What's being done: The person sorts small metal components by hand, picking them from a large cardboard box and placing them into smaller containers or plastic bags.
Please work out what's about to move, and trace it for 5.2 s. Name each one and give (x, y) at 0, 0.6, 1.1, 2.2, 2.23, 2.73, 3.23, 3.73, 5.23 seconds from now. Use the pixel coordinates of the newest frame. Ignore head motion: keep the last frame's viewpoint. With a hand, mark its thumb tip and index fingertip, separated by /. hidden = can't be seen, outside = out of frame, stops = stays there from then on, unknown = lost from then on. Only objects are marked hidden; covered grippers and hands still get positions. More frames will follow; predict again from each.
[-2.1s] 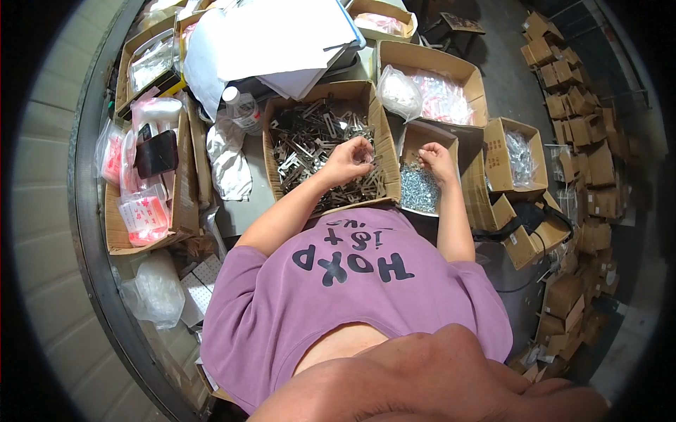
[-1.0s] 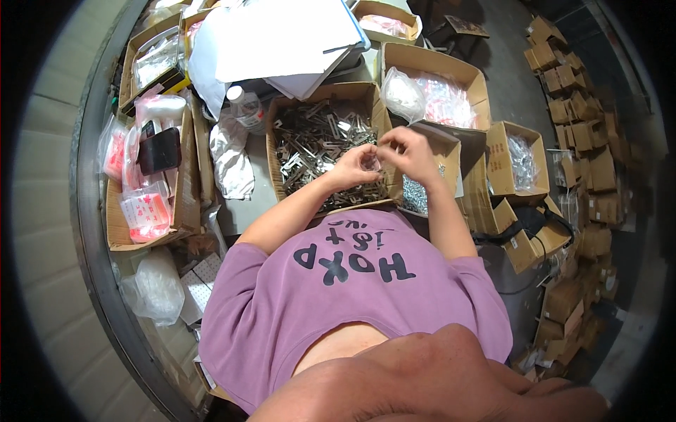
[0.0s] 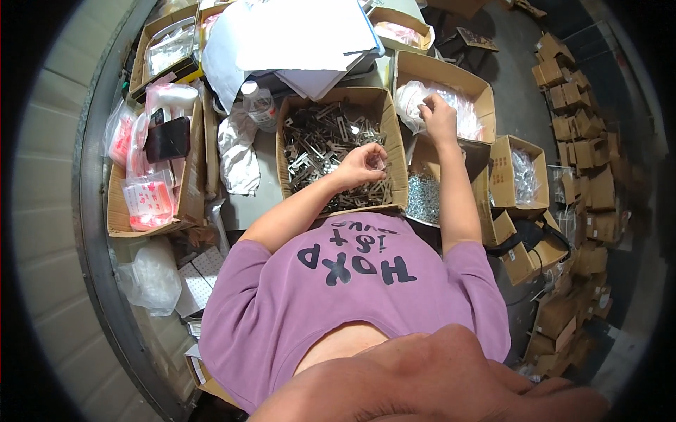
small clear zip bag: (376, 161) (374, 163) (383, 160) (379, 167) (379, 166) (477, 161) hidden hidden hidden
small clear zip bag: hidden hidden hidden hidden hidden hidden hidden (459, 120) (370, 157)
left hand: (385, 178)/(385, 162) (380, 176)/(387, 153) (378, 156)/(378, 155) (376, 161)/(378, 162) (375, 158)/(377, 159) (376, 155)/(378, 153) (382, 160)/(383, 154) (380, 160)/(379, 151) (373, 164)/(377, 148)
right hand: (421, 106)/(425, 103) (380, 168)/(378, 159) (388, 165)/(390, 159) (385, 167)/(389, 165) (387, 167)/(391, 165) (495, 169)/(495, 174) (437, 123)/(442, 127) (458, 125)/(462, 120) (378, 178)/(377, 163)

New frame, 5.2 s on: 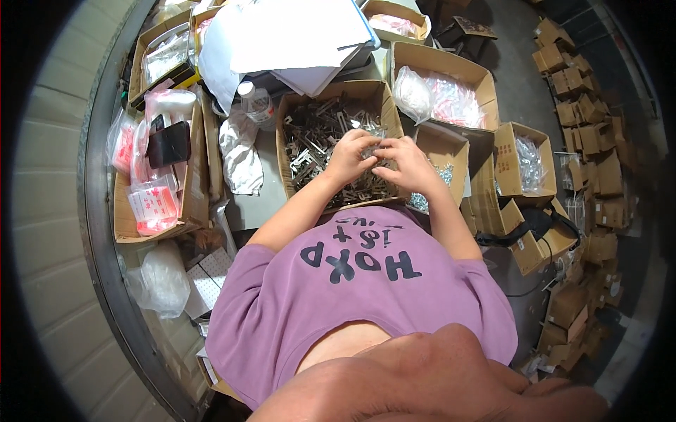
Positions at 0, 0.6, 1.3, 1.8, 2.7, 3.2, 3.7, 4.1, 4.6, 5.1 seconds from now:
small clear zip bag: (371, 151) (349, 130) (352, 132) (354, 133) (368, 151) (372, 154) stops
left hand: (375, 157)/(378, 141) (362, 136)/(351, 122) (365, 140)/(355, 124) (367, 144)/(356, 124) (381, 169)/(382, 150) (383, 170)/(383, 150) (385, 175)/(387, 156) stops
right hand: (380, 171)/(379, 156) (362, 187)/(363, 180) (365, 182)/(370, 178) (364, 186)/(367, 180) (423, 142)/(423, 140) (432, 155)/(430, 148) (412, 106)/(410, 101) (410, 94)/(412, 97) (416, 108)/(418, 106) (442, 102)/(441, 100)

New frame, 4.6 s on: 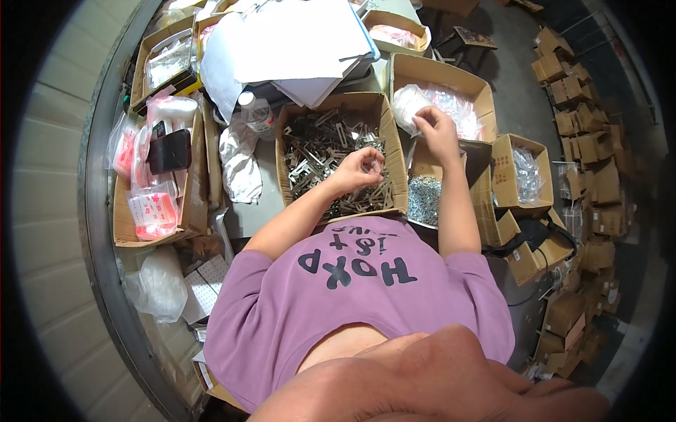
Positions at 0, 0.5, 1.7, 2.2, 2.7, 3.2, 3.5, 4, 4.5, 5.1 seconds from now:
small clear zip bag: (373, 166) (374, 168) (378, 167) (383, 167) (381, 167) (376, 166) (379, 165) (489, 154) hidden hidden
left hand: (382, 181)/(383, 163) (384, 185)/(385, 166) (376, 163)/(376, 165) (380, 167)/(382, 168) (373, 158)/(376, 160) (369, 154)/(371, 158) (367, 150)/(369, 156) (370, 154)/(371, 148) (375, 158)/(374, 150) (383, 167)/(380, 153)
right hand: (414, 120)/(415, 119) (439, 114)/(439, 112) (381, 170)/(384, 166) (387, 171)/(389, 167) (390, 168)/(393, 161) (392, 173)/(397, 169) (408, 172)/(413, 169) (503, 165)/(503, 167) (441, 122)/(445, 125) (458, 122)/(461, 119)

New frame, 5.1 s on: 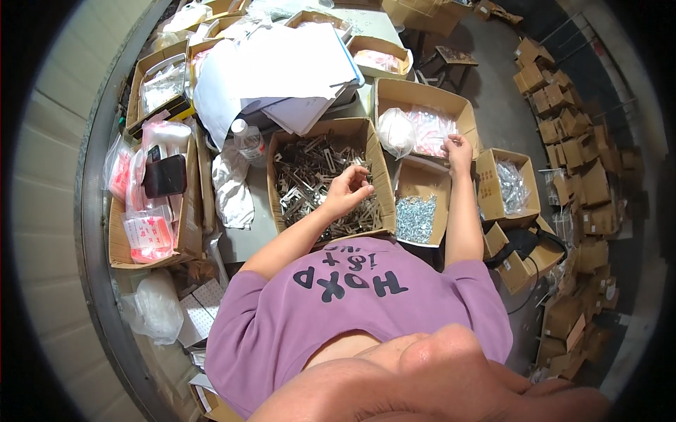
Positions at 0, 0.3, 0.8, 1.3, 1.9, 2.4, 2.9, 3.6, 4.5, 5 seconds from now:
small clear zip bag: (444, 145) (385, 188) (380, 186) (363, 186) (337, 167) (340, 165) (340, 166) (350, 182) (352, 187) (357, 185)
flat metal brackets: hidden hidden hidden hidden hidden hidden hidden (367, 190) (373, 196) (385, 183)
left hand: (372, 189)/(369, 176) (377, 197)/(381, 184) (367, 188)/(358, 190) (365, 189)/(361, 183) (352, 173)/(341, 159) (353, 174)/(342, 159) (353, 174)/(343, 160) (363, 193)/(360, 181) (363, 195)/(359, 184) (368, 198)/(365, 177)
right hand: (443, 142)/(445, 138) (392, 175)/(392, 174) (390, 177)/(388, 177) (372, 196)/(369, 186) (365, 213)/(359, 205) (363, 222)/(358, 218) (364, 210)/(365, 209) (373, 194)/(373, 189) (371, 186)/(372, 189) (381, 176)/(382, 174)

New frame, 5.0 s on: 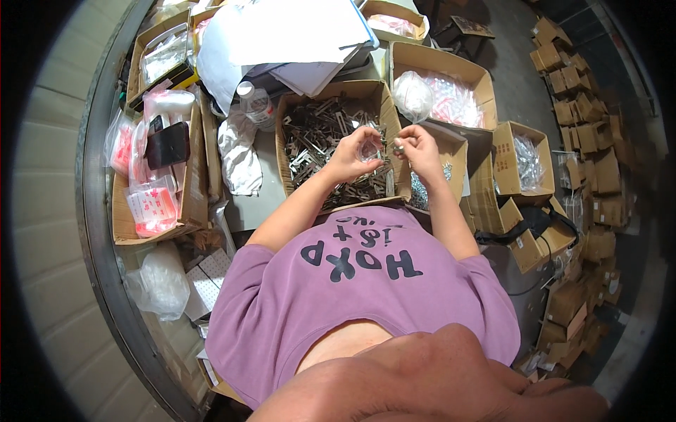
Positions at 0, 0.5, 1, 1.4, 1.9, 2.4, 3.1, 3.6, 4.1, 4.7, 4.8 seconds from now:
small clear zip bag: (370, 150) (369, 154) (371, 152) (370, 152) (376, 159) (374, 155) (374, 155) (380, 152) (381, 159) (463, 152) (522, 150)
left hand: (381, 164)/(379, 142) (382, 166)/(383, 149) (381, 163)/(381, 151) (380, 162)/(380, 151) (384, 169)/(384, 157) (383, 166)/(383, 154) (384, 168)/(384, 155) (382, 157)/(385, 143) (378, 154)/(378, 156) (379, 150)/(379, 147) (383, 154)/(383, 148)
right hand: (395, 141)/(396, 139) (379, 154)/(379, 151) (417, 162)/(417, 157) (420, 160)/(420, 155) (396, 142)/(394, 136) (407, 91)/(411, 92) (394, 136)/(393, 132) (390, 159)/(393, 154) (386, 160)/(389, 155) (483, 157)/(489, 165) (526, 149)/(528, 157)

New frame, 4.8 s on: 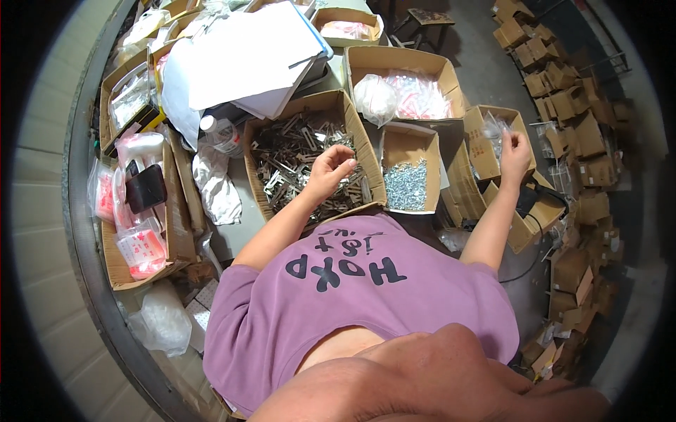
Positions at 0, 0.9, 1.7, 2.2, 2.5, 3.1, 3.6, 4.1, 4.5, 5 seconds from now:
small clear zip bag: hidden (425, 103) (362, 162) (349, 161) (342, 164) (312, 142) (311, 141) (311, 142) (313, 141) (336, 156)
left hand: (353, 162)/(352, 156) (356, 165)/(354, 156) (350, 164)/(342, 169) (350, 166)/(343, 162) (349, 171)/(348, 153) (328, 145)/(315, 134) (328, 143)/(315, 133) (330, 145)/(317, 134) (330, 145)/(317, 134) (348, 168)/(343, 152)
right hand: (498, 130)/(501, 138) (424, 110)/(427, 104) (369, 161)/(371, 147) (362, 169)/(358, 159) (358, 180)/(351, 170) (344, 182)/(340, 176) (346, 191)/(344, 185) (342, 185)/(342, 183) (335, 190)/(337, 185) (358, 156)/(352, 150)

